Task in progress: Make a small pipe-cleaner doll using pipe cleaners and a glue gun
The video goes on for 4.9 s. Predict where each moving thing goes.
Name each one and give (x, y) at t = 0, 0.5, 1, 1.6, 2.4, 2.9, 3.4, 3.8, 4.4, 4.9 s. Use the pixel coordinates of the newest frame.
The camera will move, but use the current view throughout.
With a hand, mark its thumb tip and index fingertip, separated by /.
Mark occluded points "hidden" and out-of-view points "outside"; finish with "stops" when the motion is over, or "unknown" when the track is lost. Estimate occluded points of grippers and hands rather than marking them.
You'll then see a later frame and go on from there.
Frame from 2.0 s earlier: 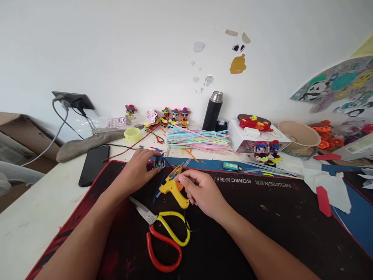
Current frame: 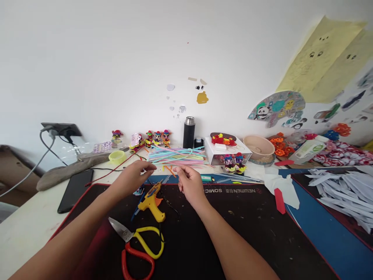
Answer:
orange pipe cleaner: (170, 170) (172, 165) (163, 151) (148, 130) (147, 145) (147, 147) (158, 163) stops
dark red pipe cleaner: (112, 170) (112, 170) (112, 170) (112, 170) (112, 170) (112, 170) (112, 170) (112, 170) (154, 172) (148, 163)
left hand: (153, 170)/(156, 170) (169, 165)/(169, 167) unknown
right hand: (176, 166)/(172, 171) (180, 164)/(175, 168) (177, 166)/(173, 171) (173, 170)/(170, 175) (169, 176)/(167, 180) (167, 179)/(165, 182) (164, 184)/(162, 187) (161, 188)/(161, 192) (160, 190)/(161, 195) (162, 185)/(159, 188)

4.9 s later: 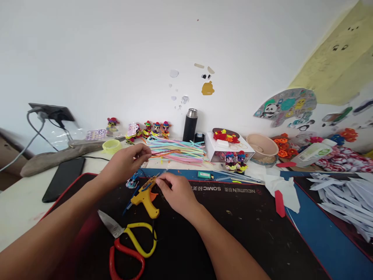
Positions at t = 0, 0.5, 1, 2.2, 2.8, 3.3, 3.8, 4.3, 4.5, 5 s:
dark red pipe cleaner: (143, 156) (156, 172) (143, 168) (107, 162) (87, 153) (99, 152) (88, 154) (88, 155) (90, 156) (116, 200)
left hand: (151, 155)/(149, 157) (156, 176)/(154, 181) (146, 177)/(148, 174) (158, 172)/(162, 169) (145, 161)/(148, 166) (148, 165)/(149, 172) (153, 170)/(154, 170) (154, 170)/(155, 172) (155, 171)/(156, 174) (160, 187)/(165, 181)
right hand: (157, 179)/(154, 182) (161, 171)/(161, 177) (170, 163)/(173, 175) (161, 170)/(165, 183) (165, 167)/(162, 173) (167, 166)/(167, 173) (162, 169)/(162, 176) (160, 171)/(161, 175) (161, 171)/(162, 175) (164, 168)/(162, 175)

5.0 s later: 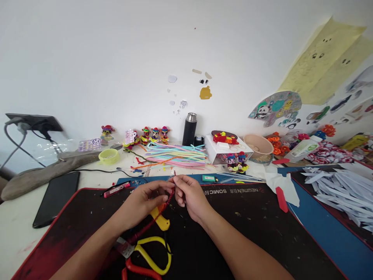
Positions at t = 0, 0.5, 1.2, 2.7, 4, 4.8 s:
dark red pipe cleaner: (153, 222) (176, 232) (174, 234) (169, 233) (170, 248) (172, 249)
left hand: (171, 197)/(174, 189) (161, 183)/(162, 181) (160, 185)/(163, 187) (163, 186)/(163, 190) (163, 191)/(158, 195) (161, 196)/(157, 201)
right hand: (173, 176)/(170, 183) (163, 187)/(165, 197) (162, 190)/(165, 199) (163, 189)/(167, 198) (163, 197)/(166, 201) (164, 198)/(164, 202)

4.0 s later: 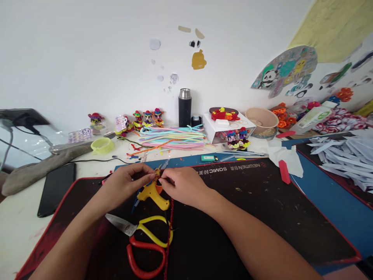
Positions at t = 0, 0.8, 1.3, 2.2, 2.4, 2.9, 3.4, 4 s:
dark red pipe cleaner: (170, 226) (172, 226) (171, 226) (168, 217) (166, 215) (166, 213) (163, 215) (164, 218)
bundle of pastel pipe cleaners: (173, 138) (173, 138) (173, 138) (173, 138) (173, 138) (173, 138) (178, 135) (172, 117)
left hand: (157, 174)/(155, 179) (157, 179)/(155, 185) (159, 175)/(155, 178) (159, 173)/(156, 178) (158, 171)/(156, 177) (169, 155)/(167, 132) (181, 145)/(178, 128) (173, 124)/(169, 119)
right hand: (160, 180)/(163, 184) (161, 181)/(162, 185) (159, 181)/(162, 187) (159, 181)/(160, 187) (159, 181)/(160, 187) (155, 179)/(155, 184) (148, 185)/(149, 184) (147, 186)/(151, 188)

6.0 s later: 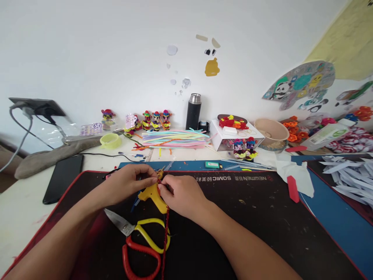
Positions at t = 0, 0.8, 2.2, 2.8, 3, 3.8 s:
left hand: (162, 179)/(157, 184) (163, 174)/(158, 179) stops

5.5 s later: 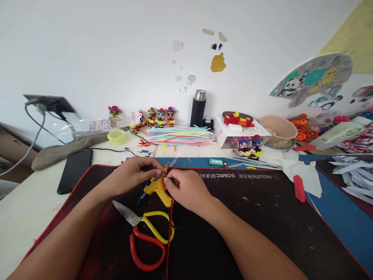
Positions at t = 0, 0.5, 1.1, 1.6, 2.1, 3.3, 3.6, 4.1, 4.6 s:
dark red pipe cleaner: (170, 226) (170, 228) (170, 230) (170, 223) (170, 221) (173, 217) (174, 217) (175, 217) (167, 216)
left hand: (164, 172)/(162, 176) (164, 174)/(162, 178) (159, 180)/(157, 182) (168, 170)/(164, 172) (168, 168)/(164, 171) (164, 162)/(163, 173) (167, 169)/(165, 175) (164, 174)/(161, 179) (169, 166)/(165, 174)
right hand: (166, 179)/(167, 187) (165, 182)/(167, 188) (164, 184)/(166, 188) (163, 176)/(163, 184) (163, 172)/(163, 180) (164, 170)/(164, 180) (163, 172)/(164, 181) (162, 175)/(164, 185) (161, 170)/(164, 180)

